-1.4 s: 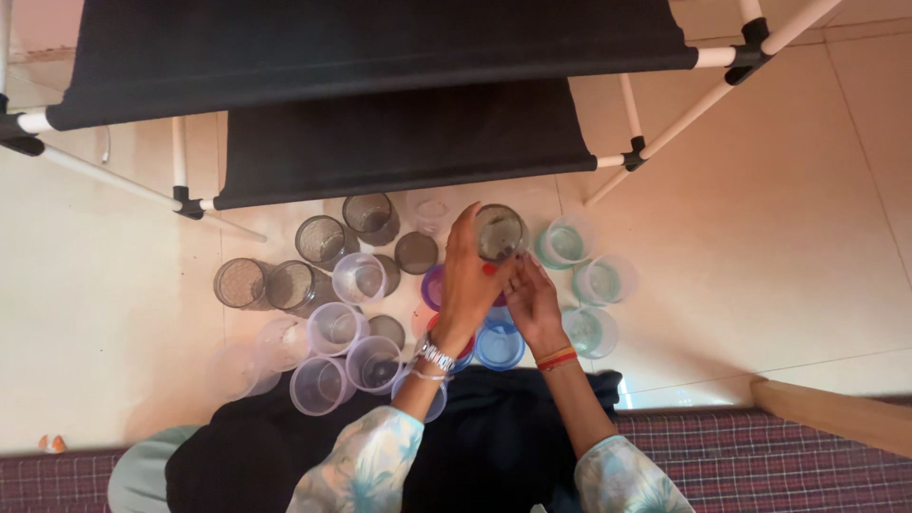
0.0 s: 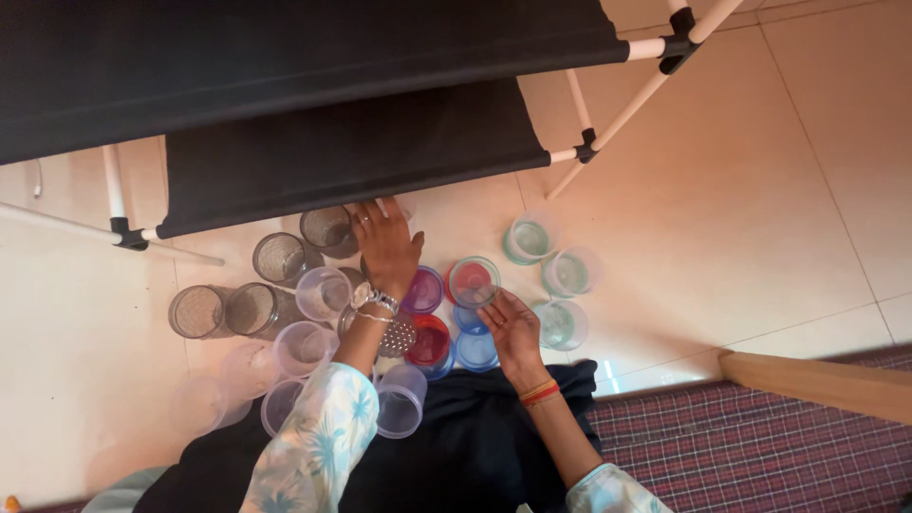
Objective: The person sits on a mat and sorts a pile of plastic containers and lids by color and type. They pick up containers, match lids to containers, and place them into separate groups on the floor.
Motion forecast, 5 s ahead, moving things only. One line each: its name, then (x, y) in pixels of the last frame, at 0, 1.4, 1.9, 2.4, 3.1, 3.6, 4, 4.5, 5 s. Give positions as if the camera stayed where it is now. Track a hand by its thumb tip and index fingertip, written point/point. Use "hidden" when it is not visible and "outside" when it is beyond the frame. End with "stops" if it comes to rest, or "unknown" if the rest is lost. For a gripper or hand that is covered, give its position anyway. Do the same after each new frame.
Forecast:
green lid: (472, 281) (473, 218) (478, 220) (470, 233) stops
clear plastic container: (398, 212) (471, 209) (476, 214) (471, 227) stops
clear plastic container: (323, 294) (323, 294) (323, 294) (323, 294) (333, 292) (333, 287) (322, 284) (327, 269) (441, 286)
blue lid: (472, 316) (472, 316) (472, 316) (470, 312) (458, 335) (441, 340) (437, 341) (456, 304) (485, 290)
left hand: (421, 235)/(378, 190) (485, 228)/(441, 184) (490, 235)/(450, 183) (423, 290)/(374, 251) (358, 286)/(289, 268) (362, 289)/(285, 265) (350, 291)/(278, 262) (360, 288)/(281, 244) (460, 308)/(416, 250)
right hand: (503, 297)/(496, 291) (489, 242)/(482, 229) (490, 266)/(493, 239) (473, 319)/(484, 292) (472, 318)/(478, 303) (449, 325)/(449, 314) (440, 331)/(437, 322) (472, 303)/(477, 290) (508, 302)/(510, 293)

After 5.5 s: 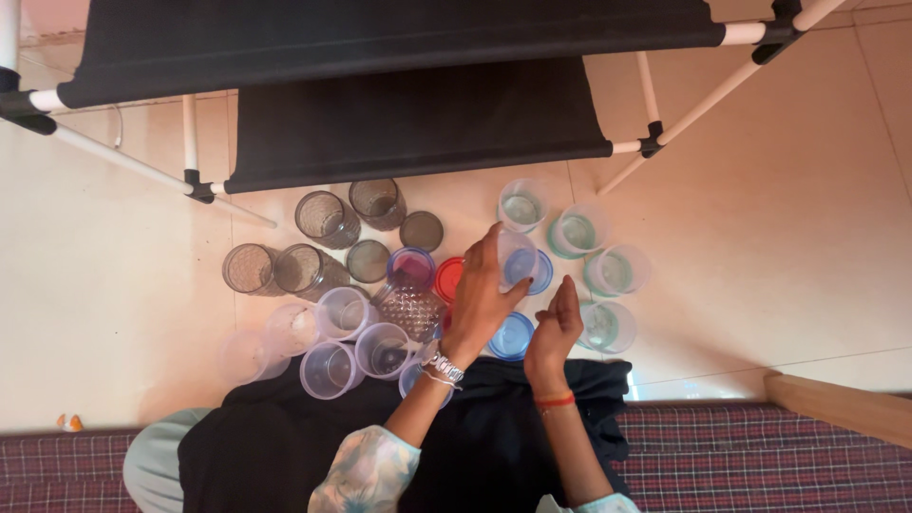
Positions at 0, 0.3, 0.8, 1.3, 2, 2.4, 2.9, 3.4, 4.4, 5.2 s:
clear plastic container: (514, 259) (537, 265) (528, 269) (554, 284) stops
blue lid: (530, 271) (540, 268) (526, 272) (550, 285) stops
clear plastic container: (343, 313) (343, 313) (343, 313) (343, 313) (343, 313) (343, 313) (343, 313) (339, 318) (388, 305) (481, 333)
blue lid: (512, 335) (512, 335) (512, 335) (512, 335) (510, 338) (509, 339) (508, 343) (515, 361) (478, 342) (480, 338)
left hand: (530, 281)/(498, 222) (548, 288)/(532, 227) (523, 265)/(499, 240) (548, 289)/(518, 257) (444, 286)/(370, 252) (408, 287)/(329, 263) (460, 286)/(430, 252) (401, 308)/(363, 282) (392, 347)/(385, 332) (479, 370)/(466, 335)
right hand: (543, 316)/(566, 280) (540, 332)/(565, 287) (644, 325)/(671, 330) (628, 326)/(622, 317) (501, 354)/(531, 325) (495, 362)/(535, 322) (491, 361)/(536, 323) (508, 359)/(520, 355) (518, 334)/(489, 323) (517, 338)/(494, 320)

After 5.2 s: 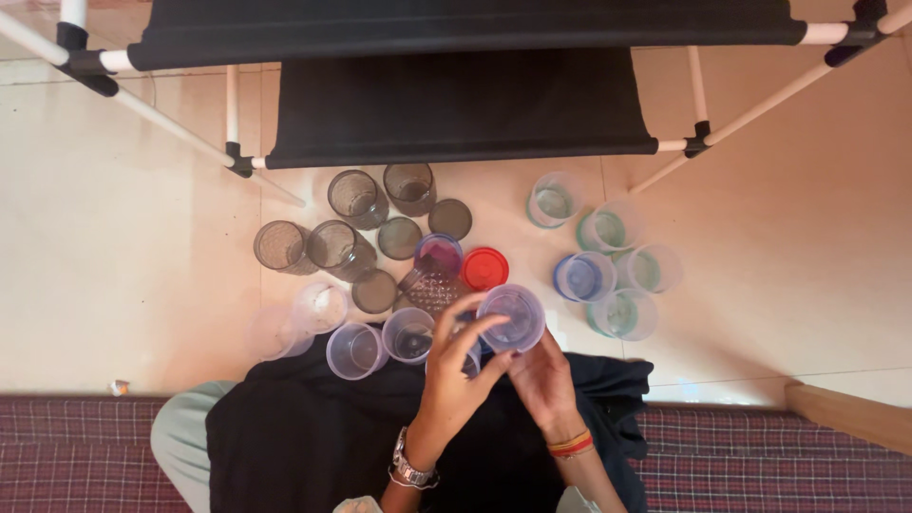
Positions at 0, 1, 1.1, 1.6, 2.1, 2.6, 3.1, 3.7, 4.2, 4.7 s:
gray textured jar: (432, 289) (432, 289) (432, 289) (432, 289) (432, 289) (326, 274) (357, 279) stops
clear plastic container: (510, 318) (534, 250) stops
blue lid: (510, 322) (526, 256) (526, 255) stops
clear plastic container: (457, 363) (457, 363) (457, 363) (457, 363) (457, 363) (457, 363) (447, 349) (424, 332) (453, 330) (471, 326)
blue lid: (488, 339) (488, 339) (488, 339) (488, 339) (466, 317) (446, 298) (451, 296) (496, 313) (484, 315) (483, 314)
red lid: (492, 309) (492, 309) (492, 309) (492, 309) (485, 310) (422, 281) stops
left hand: (510, 354)/(499, 318) (531, 241)/(531, 228) (533, 242)/(530, 227) (529, 237)/(526, 215) (486, 276)/(472, 250) (399, 258)/(392, 244) (472, 383)/(446, 321) (449, 351)/(392, 319) (471, 350)/(419, 312) (488, 349)/(447, 310)
right hand: (543, 325)/(519, 307) (544, 316)/(535, 287) (540, 320)/(535, 290) (527, 328)/(530, 296) (485, 336)/(500, 298) (441, 304)/(447, 273) (464, 305)/(469, 284) (511, 337)/(511, 319) (499, 339)/(494, 321) (498, 340)/(496, 320)

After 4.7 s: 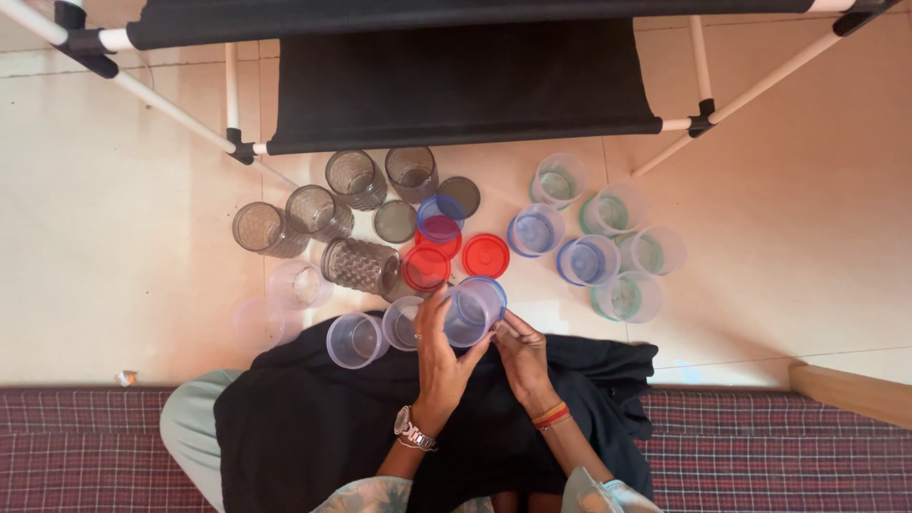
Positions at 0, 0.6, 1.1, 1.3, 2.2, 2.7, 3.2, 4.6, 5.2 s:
clear plastic container: (472, 312) (493, 315) (540, 313) (554, 310) (577, 312) (579, 313) (569, 318) stops
blue lid: (483, 299) (492, 304) (539, 309) (551, 308) (573, 311) (574, 312) (561, 316) stops
left hand: (489, 335)/(447, 296) (475, 304)/(450, 260) (537, 289)/(540, 278) (551, 289)/(551, 282) (567, 296)/(565, 282) (566, 303)/(556, 283) (499, 331)/(487, 303) (427, 347)/(375, 310) (427, 349)/(381, 311)
right hand: (498, 327)/(496, 306) (510, 330)/(504, 312) (556, 338)/(554, 317) (567, 341)/(566, 319) (598, 338)/(591, 321) (610, 343)/(599, 325) (515, 364)/(519, 352) (450, 341)/(450, 314) (432, 293)/(436, 271)

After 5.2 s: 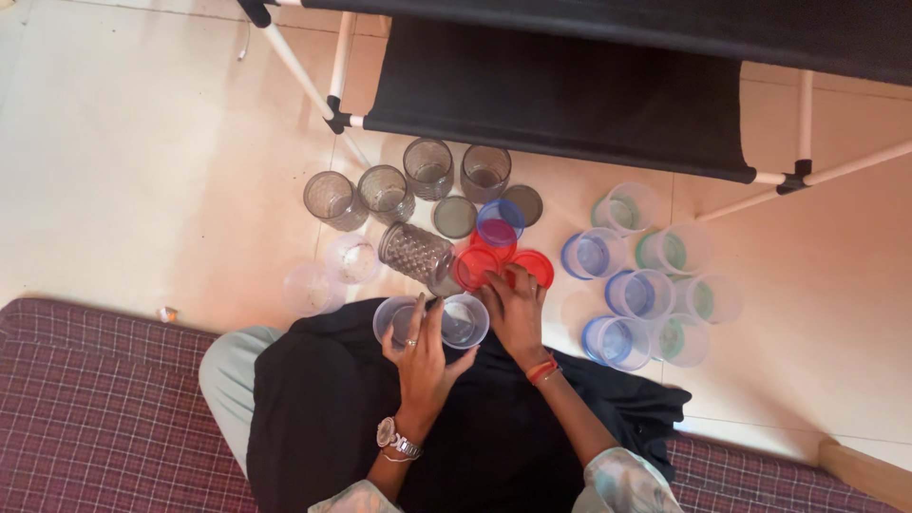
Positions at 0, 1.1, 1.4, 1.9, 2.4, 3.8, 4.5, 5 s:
clear plastic container: (462, 321) (475, 330) (486, 336) (500, 344) (518, 339) (564, 309) stops
red lid: (476, 269) (504, 345) (506, 338) (510, 334) (517, 333) (564, 309) (557, 304) (557, 304)
red lid: (533, 269) (533, 269) (533, 269) (533, 269) (533, 269) (497, 269) stops
left hand: (475, 346)/(439, 301) (479, 361)/(444, 318) (491, 366)/(459, 320) (502, 376)/(475, 335) (513, 362)/(491, 305) (530, 302)/(525, 270) (494, 313)/(486, 278) (450, 338)/(435, 311)
right hand: (483, 293)/(490, 272) (523, 331)/(518, 316) (529, 329)/(513, 318) (536, 326)/(516, 314) (544, 330)/(525, 315) (573, 338)/(566, 324) (524, 361)/(516, 347) (479, 327)/(501, 288)

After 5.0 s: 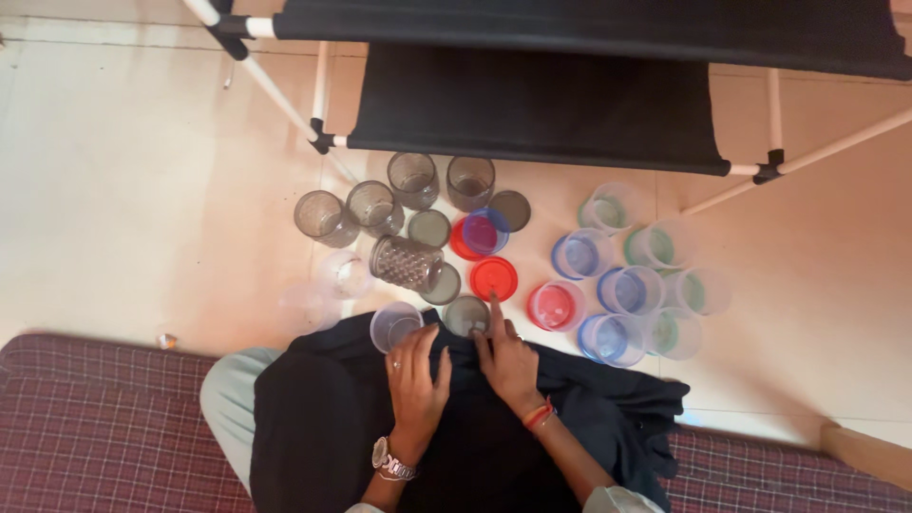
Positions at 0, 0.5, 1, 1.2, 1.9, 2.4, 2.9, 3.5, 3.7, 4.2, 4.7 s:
clear plastic container: (396, 328) (398, 333) (406, 329) (417, 329) (436, 332) (457, 337) (476, 330) (435, 332) (435, 330) (443, 282) (535, 213)
red lid: (493, 279) (503, 291) (487, 301) (471, 322) (478, 328) (471, 333) (477, 326) (442, 320) (441, 322) (446, 280) (534, 220)
blue lid: (486, 231) (486, 231) (486, 231) (486, 231) (486, 231) (486, 231) (486, 231) (486, 231) (483, 232) (458, 244) (435, 277)
red lid: (472, 239) (472, 239) (472, 239) (472, 239) (472, 239) (472, 239) (472, 239) (472, 239) (472, 239) (456, 260) (442, 278)
left hand: (447, 349)/(430, 322) (427, 343)/(368, 315) (432, 343)/(373, 312) (438, 349)/(381, 313) (457, 352)/(401, 311) (478, 361)/(432, 309) (448, 345)/(436, 313) (421, 343)/(422, 323) (418, 344)/(420, 324) (421, 300)/(420, 281) (509, 235)/(512, 226)
right hand: (477, 335)/(496, 295) (490, 326)/(501, 310) (489, 332)/(496, 322) (485, 341)/(488, 325) (488, 349)/(489, 327) (490, 351)/(500, 323) (502, 346)/(505, 324) (500, 302)/(505, 270) (494, 240)/(510, 200) (446, 289)/(463, 242) (442, 323)/(447, 288)

